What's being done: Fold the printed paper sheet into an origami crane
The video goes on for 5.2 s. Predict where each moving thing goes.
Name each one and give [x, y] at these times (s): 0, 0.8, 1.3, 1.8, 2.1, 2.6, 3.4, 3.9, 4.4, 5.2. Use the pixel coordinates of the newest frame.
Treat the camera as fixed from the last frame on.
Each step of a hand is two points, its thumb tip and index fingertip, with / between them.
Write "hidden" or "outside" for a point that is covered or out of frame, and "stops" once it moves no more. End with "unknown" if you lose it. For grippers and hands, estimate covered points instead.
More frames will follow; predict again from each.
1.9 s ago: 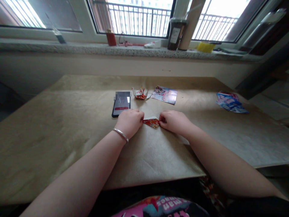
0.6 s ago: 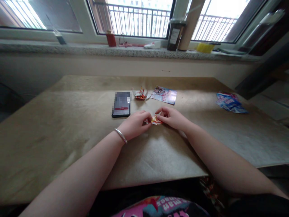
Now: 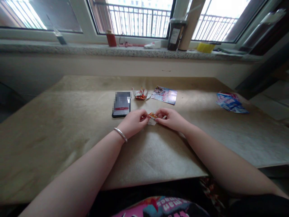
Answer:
red and white printed folded paper: [152, 118] [151, 119] [151, 119] [149, 120] [152, 121] [154, 125] [154, 116] [149, 122] [153, 115] [153, 110]
left hand: [149, 119]/[147, 121] [142, 121]/[147, 122] [144, 120]/[142, 124] [141, 119]/[137, 120] [145, 120]/[143, 120] [143, 116]/[145, 116] [153, 117]/[153, 118] [150, 111]/[148, 119] [154, 118]/[153, 121] [150, 113]/[148, 121]
right hand: [155, 120]/[155, 119] [158, 120]/[155, 122] [159, 121]/[157, 121] [154, 121]/[154, 119] [154, 121]/[151, 116] [155, 122]/[157, 121] [153, 117]/[155, 115] [150, 124]/[152, 122] [152, 116]/[156, 118] [154, 114]/[156, 120]

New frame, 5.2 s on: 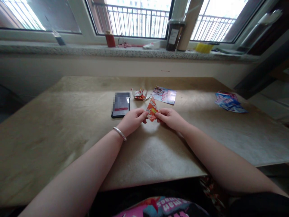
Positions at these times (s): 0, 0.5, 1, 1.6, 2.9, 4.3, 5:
red and white printed folded paper: [152, 110] [154, 108] [151, 110] [151, 113] [151, 115] [152, 118] [151, 118]
left hand: [149, 113]/[147, 121] [150, 111]/[148, 119] [149, 113]/[149, 116] [148, 115]/[148, 110] [147, 117]/[150, 115] [147, 122]/[151, 120] [146, 121]/[148, 120]
right hand: [153, 114]/[156, 120] [152, 121]/[152, 121] [154, 116]/[152, 116] [155, 115]/[155, 112] [156, 118]/[154, 117] [158, 119]/[156, 121] [158, 117]/[159, 119]

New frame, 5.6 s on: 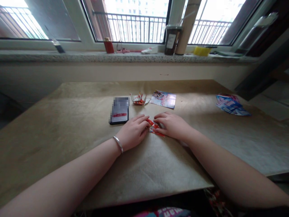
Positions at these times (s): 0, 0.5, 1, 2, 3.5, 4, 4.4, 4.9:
left hand: [147, 129]/[149, 127] [145, 128]/[148, 124] [146, 126]/[150, 120] [151, 135]/[156, 136] [147, 129]/[149, 126] [146, 128]/[148, 122] [146, 128]/[149, 117] [145, 128]/[148, 126]
right hand: [154, 130]/[154, 124] [155, 131]/[151, 123] [156, 129]/[154, 126] [158, 125]/[152, 128] [155, 126]/[153, 118] [154, 129]/[157, 127] stops

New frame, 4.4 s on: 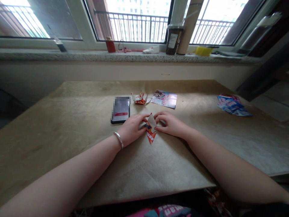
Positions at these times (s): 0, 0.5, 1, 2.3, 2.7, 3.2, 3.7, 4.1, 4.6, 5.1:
left hand: [147, 127]/[150, 116] [146, 127]/[149, 125] [144, 125]/[149, 124] [145, 128]/[148, 127] [144, 128]/[147, 128] [146, 131]/[150, 129] [146, 130]/[151, 127] [147, 130]/[150, 128] [146, 128]/[146, 129] [147, 129]/[147, 128]
right hand: [155, 129]/[156, 126] [156, 128]/[156, 127] [156, 124]/[152, 125] [157, 127]/[153, 129] [160, 126]/[157, 129] [156, 127]/[154, 124] [156, 125]/[151, 120] [155, 128]/[152, 128] stops

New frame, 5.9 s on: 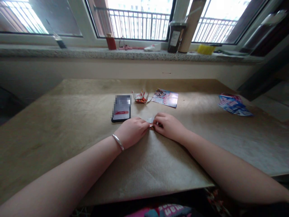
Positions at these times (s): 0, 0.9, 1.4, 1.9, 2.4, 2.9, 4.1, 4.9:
right hand: [154, 125]/[154, 127] [155, 124]/[156, 125] [155, 124]/[157, 124] [158, 125]/[155, 127] [158, 127]/[156, 129] [159, 126]/[156, 129] [162, 127]/[159, 128] [161, 123]/[156, 123]

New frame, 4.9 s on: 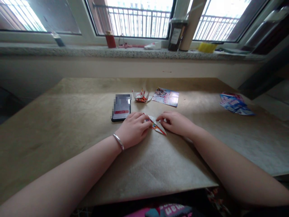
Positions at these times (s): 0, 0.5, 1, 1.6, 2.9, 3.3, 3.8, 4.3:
left hand: [149, 129]/[153, 125] [149, 128]/[152, 126] [150, 127]/[150, 126] [149, 127]/[152, 123] [149, 126]/[147, 128] [150, 128]/[151, 128] [150, 128]/[152, 128] [149, 129]/[155, 128]
right hand: [162, 122]/[157, 122] [163, 123]/[156, 125] [159, 128]/[156, 127] [157, 129]/[156, 126] [154, 127]/[153, 128] [157, 127]/[154, 128] [158, 126]/[159, 128] [157, 124]/[161, 127]

